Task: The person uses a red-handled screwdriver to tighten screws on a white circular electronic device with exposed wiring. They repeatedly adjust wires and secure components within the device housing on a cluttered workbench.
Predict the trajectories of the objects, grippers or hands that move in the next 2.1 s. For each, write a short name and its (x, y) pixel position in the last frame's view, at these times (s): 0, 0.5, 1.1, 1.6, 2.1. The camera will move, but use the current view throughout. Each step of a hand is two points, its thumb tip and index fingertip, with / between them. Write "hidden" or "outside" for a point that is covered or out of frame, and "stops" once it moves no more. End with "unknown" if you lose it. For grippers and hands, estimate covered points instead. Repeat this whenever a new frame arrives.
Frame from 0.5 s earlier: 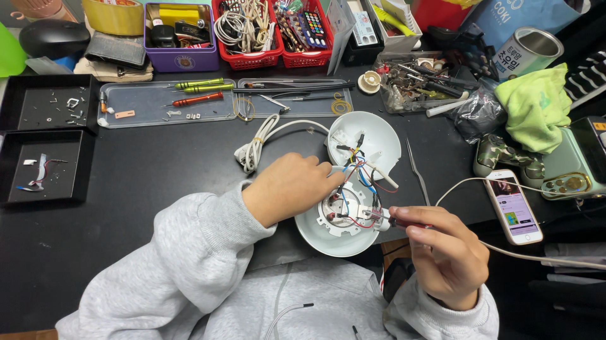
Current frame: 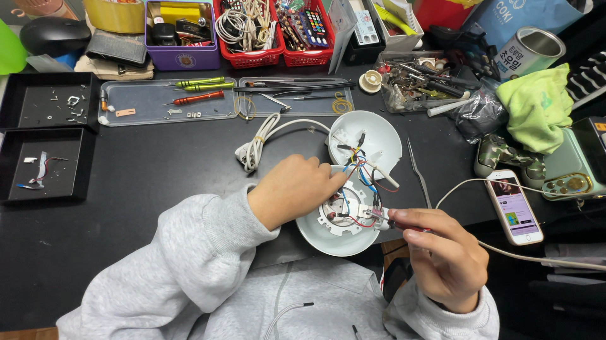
left hand: (324, 182)/(328, 182) (319, 180)/(316, 190) (320, 174)/(322, 184) stops

